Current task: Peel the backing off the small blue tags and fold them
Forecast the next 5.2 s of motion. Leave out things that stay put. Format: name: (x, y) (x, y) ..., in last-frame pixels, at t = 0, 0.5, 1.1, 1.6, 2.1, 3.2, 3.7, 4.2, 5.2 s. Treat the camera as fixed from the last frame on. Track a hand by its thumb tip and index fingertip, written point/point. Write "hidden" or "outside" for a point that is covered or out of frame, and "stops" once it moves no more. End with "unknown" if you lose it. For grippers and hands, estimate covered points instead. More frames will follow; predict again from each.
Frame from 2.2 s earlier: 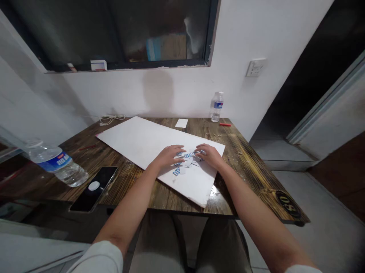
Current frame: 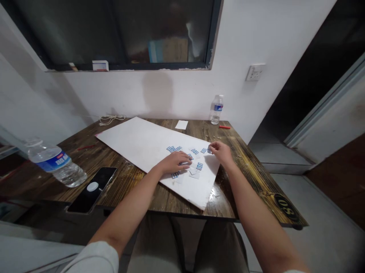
left hand: (190, 168)/(193, 164) (182, 157)/(184, 153) (180, 159)/(178, 150) (173, 155)/(170, 152) unknown
right hand: (210, 147)/(209, 147) (209, 152)/(208, 149) (195, 160)/(193, 154) (198, 157)/(195, 151) (199, 157)/(197, 148) (195, 161)/(193, 154) (188, 168)/(182, 157) (191, 160)/(188, 153) (197, 167)/(194, 153)

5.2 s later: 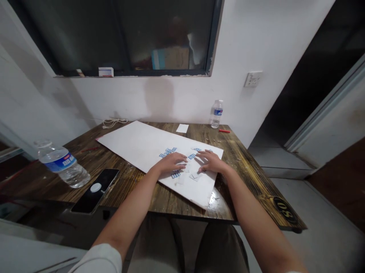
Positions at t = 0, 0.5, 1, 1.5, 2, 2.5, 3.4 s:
left hand: (185, 167)/(189, 164) (186, 164)/(187, 157) (177, 176)/(185, 163) (176, 173)/(184, 161) (179, 166)/(183, 158) (184, 181)/(194, 169) (187, 162)/(189, 162)
right hand: (197, 170)/(195, 156) (195, 164)/(194, 160) (196, 174)/(193, 161) (203, 168)/(200, 159) (203, 165)/(201, 156) (198, 168)/(197, 157) (198, 159)/(197, 153)

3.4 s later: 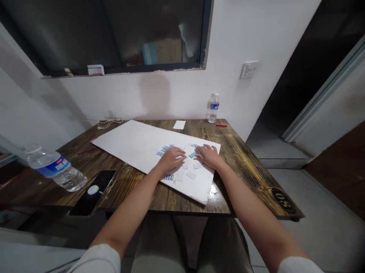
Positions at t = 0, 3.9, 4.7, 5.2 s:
left hand: (185, 159)/(187, 159) (174, 150)/(175, 151) stops

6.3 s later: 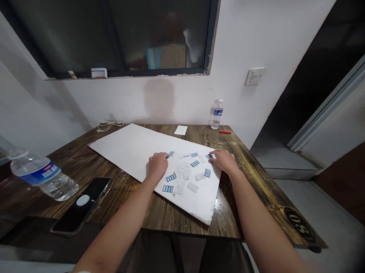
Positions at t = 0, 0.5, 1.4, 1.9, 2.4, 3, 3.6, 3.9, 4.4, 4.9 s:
small blue tag: (171, 177) (171, 177) (171, 177) (171, 177) (171, 177) (171, 177) (171, 177) (171, 177) (167, 187) (164, 188)
left hand: (165, 159)/(170, 157) (165, 160)/(164, 157) (171, 160)/(173, 159) (171, 161)/(172, 158) (174, 162)/(174, 160) (176, 166)/(173, 157) (170, 161)/(172, 158) (168, 156)/(171, 156) stops
right hand: (211, 158)/(209, 154) (208, 162)/(209, 152) (213, 155)/(215, 157) (212, 154)/(215, 157) (212, 154)/(215, 156) (212, 155)/(215, 156) (212, 156)/(215, 157) (207, 155)/(208, 153) (172, 188)/(170, 180) (171, 186)/(169, 182)

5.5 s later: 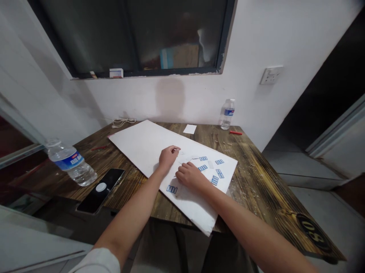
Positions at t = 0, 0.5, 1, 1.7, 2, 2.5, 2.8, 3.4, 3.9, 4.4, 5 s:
small blue tag: (172, 189) (172, 189) (180, 177) (191, 162) hidden hidden hidden hidden hidden hidden hidden
small blue tag: (179, 165) (183, 153) (174, 148) hidden hidden hidden hidden hidden hidden hidden hidden
left hand: (179, 150)/(180, 151) (186, 152)/(184, 156) (175, 144)/(174, 148) (191, 160)/(191, 162) (186, 153)/(187, 156) (172, 155)/(168, 153) (172, 154)/(171, 150) (169, 152)/(169, 148) (190, 160)/(190, 155) (177, 150)/(175, 149) (173, 156)/(172, 156)
right hand: (179, 175)/(180, 178) (187, 164)/(183, 160) (173, 190)/(167, 187) (192, 157)/(194, 156) (194, 156)/(196, 159) (197, 156)/(200, 158) (196, 156)/(199, 159) (195, 156)/(197, 158) (192, 158)/(191, 160) stops

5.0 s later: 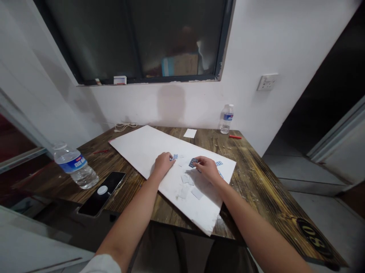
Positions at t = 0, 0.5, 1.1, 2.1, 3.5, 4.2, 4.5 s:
left hand: (174, 160)/(172, 159) (183, 156)/(184, 157) (190, 166)/(190, 166) (173, 155)/(177, 153) (171, 165)/(169, 164) (194, 166)/(193, 168) (194, 163)/(192, 163)

